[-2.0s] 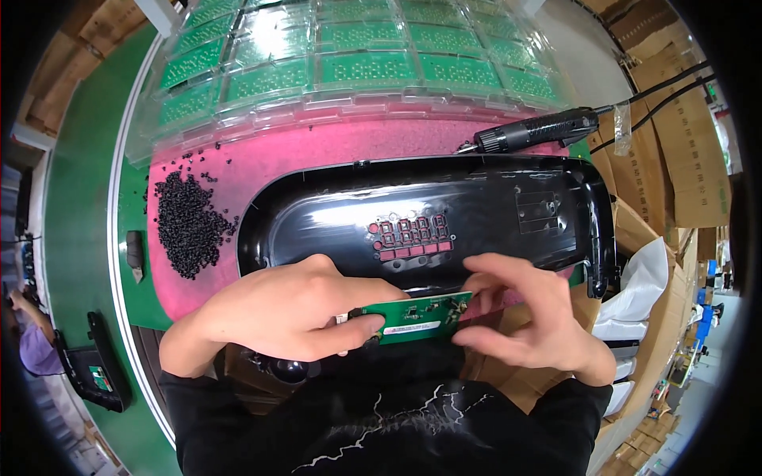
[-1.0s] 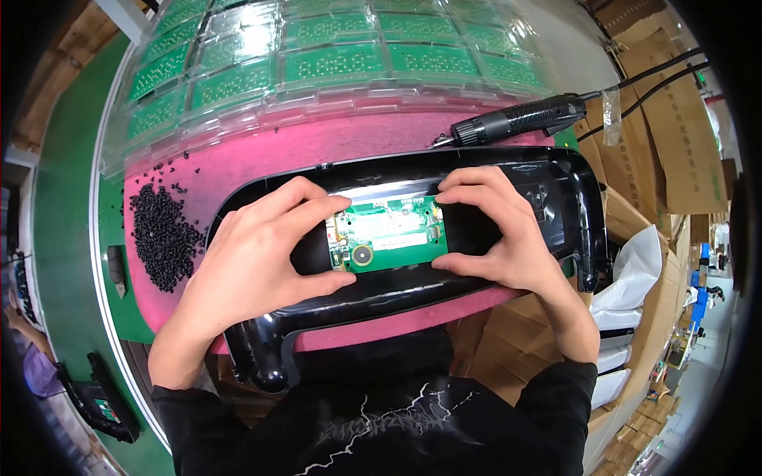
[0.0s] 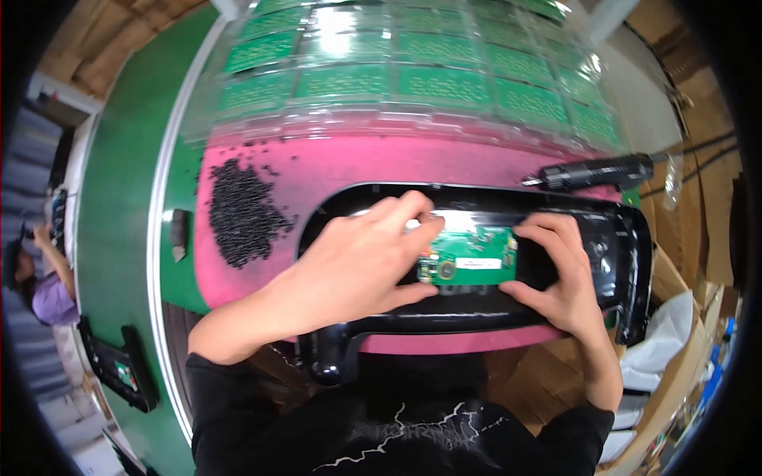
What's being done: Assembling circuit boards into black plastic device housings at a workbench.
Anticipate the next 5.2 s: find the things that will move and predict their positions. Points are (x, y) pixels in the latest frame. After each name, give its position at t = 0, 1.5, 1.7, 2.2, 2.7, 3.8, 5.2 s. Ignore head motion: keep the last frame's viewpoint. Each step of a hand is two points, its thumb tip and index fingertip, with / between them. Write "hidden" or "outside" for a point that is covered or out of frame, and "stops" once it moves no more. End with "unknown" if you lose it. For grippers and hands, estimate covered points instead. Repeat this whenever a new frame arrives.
black electric screwdriver: (593, 174) (612, 224) (614, 277) (625, 319) (616, 313) (636, 242) (591, 344)
left hand: (422, 284)/(443, 223) (418, 249)/(425, 236) (436, 275)/(441, 263) (444, 270)/(446, 247) (442, 277)/(440, 266) (433, 286)/(435, 267) (437, 294)/(437, 273)
right hand: (512, 286)/(524, 232) (718, 215)/(683, 164) (726, 310)/(702, 241) unknown

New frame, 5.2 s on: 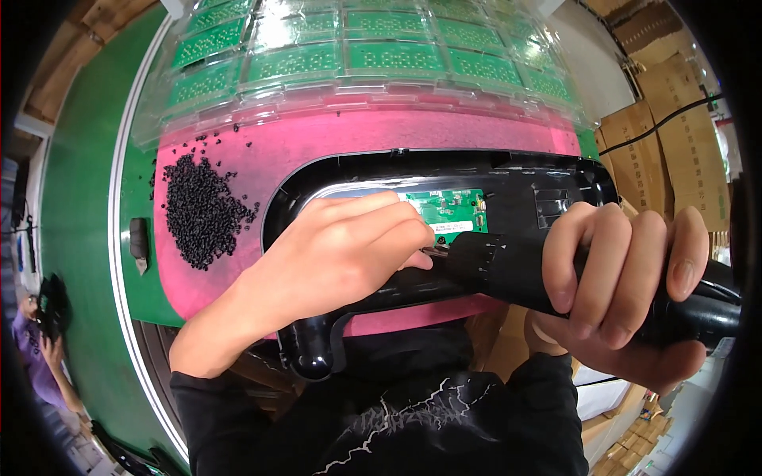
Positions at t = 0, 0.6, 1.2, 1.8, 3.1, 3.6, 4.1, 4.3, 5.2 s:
black electric screwdriver: (589, 283) (572, 192) (562, 167) (556, 146) (569, 237) (565, 245) (596, 267) (618, 266) (607, 175)
left hand: (417, 263)/(416, 240) (390, 213)/(370, 203) (370, 217)/(360, 207) (370, 217)/(363, 208) (393, 207)/(406, 186) (396, 229)/(420, 196) (414, 250)/(440, 214) (409, 243)/(437, 215) (354, 161)/(354, 127)
right hand: (674, 384)/(681, 270) (601, 216)/(532, 133) (539, 179)/(485, 117) (499, 157)/(465, 118) (553, 305)/(509, 205) (515, 338)/(490, 215) (679, 381)/(669, 264) (683, 352)/(659, 244) (640, 172)/(578, 143)

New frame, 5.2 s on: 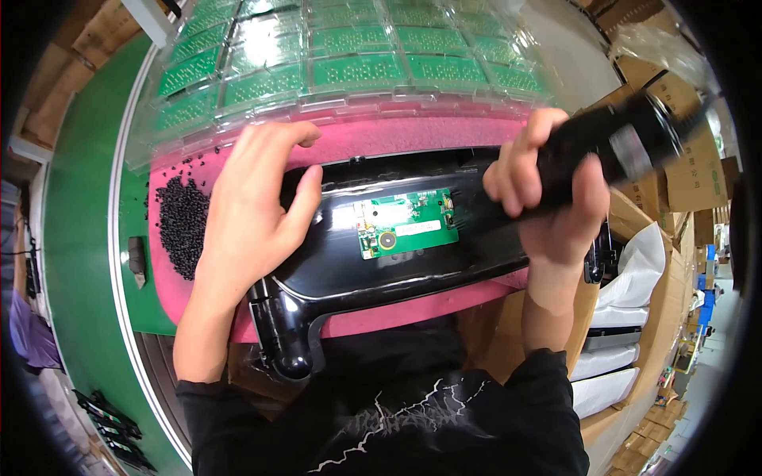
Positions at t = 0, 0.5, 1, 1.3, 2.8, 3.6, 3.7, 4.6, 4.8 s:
green circuit board: (406, 223) (404, 241) (183, 193) (51, 186) (66, 328) stops
black plastic housing: (423, 228) (436, 237) (276, 77) (37, 140) hidden hidden hidden hidden hidden
black electric screwdriver: (571, 157) (525, 119) stops
black plastic housing: hidden (610, 339) (610, 339) (610, 339) (610, 339) hidden hidden (480, 229) (462, 265)
left hand: (313, 172)/(310, 141) (325, 199)/(304, 195) (97, 241)/(94, 236) (53, 259)/(52, 245) (27, 215)/(30, 181) unknown
right hand: (590, 142)/(527, 126) (374, 424)/(360, 414) (245, 458)/(246, 450) (225, 449)/(218, 435) (643, 273)/(657, 280) unknown

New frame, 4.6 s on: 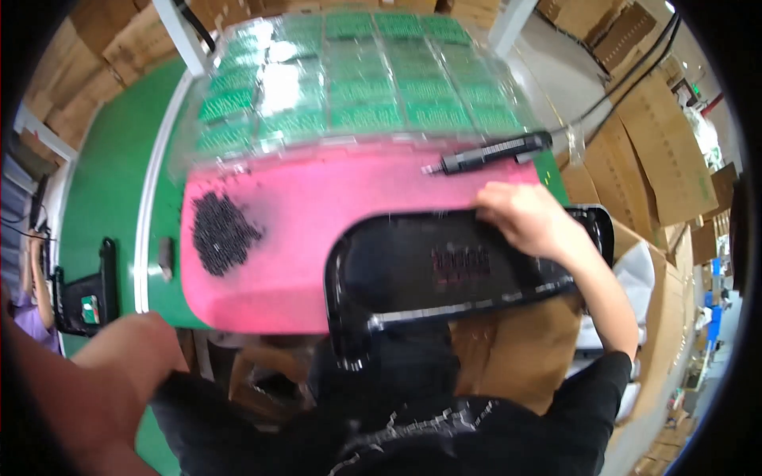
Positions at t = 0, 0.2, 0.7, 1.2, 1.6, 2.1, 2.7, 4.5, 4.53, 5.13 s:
black plastic housing: (464, 264) (451, 294) (440, 247) (447, 272) (423, 258) (409, 264) stops
green circuit board: hidden hidden hidden hidden (337, 68) (285, 51) (403, 331) (393, 262) (393, 262) (386, 260)
right hand: (491, 221)/(487, 211) (456, 245)/(462, 237) (409, 259)/(399, 230) (565, 392)/(595, 387) (312, 83)/(314, 63) (325, 102)/(310, 51) (447, 313)/(440, 294) (439, 279)/(431, 233) (440, 279)/(431, 233) (490, 224)/(495, 178)

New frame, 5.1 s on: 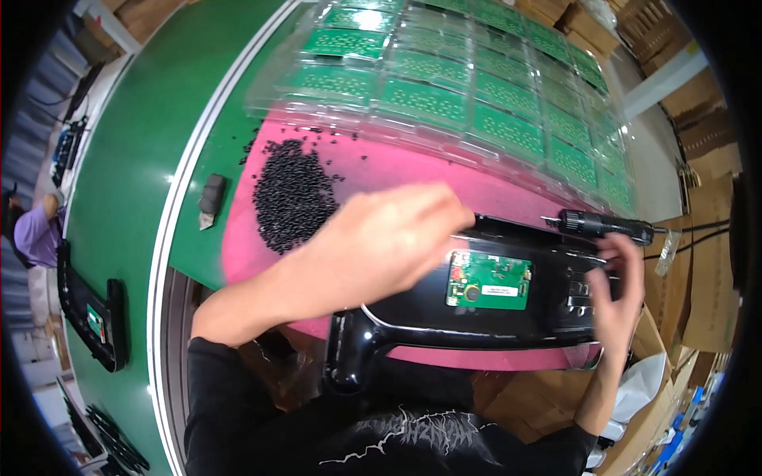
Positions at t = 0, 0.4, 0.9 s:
black electric screwdriver: (604, 227) (606, 229) (619, 201)
left hand: (447, 250)/(457, 214) (340, 216)/(349, 179) (334, 188)/(341, 178)
right hand: (591, 281)/(613, 237) (641, 233)/(647, 218) (653, 185)/(645, 167)

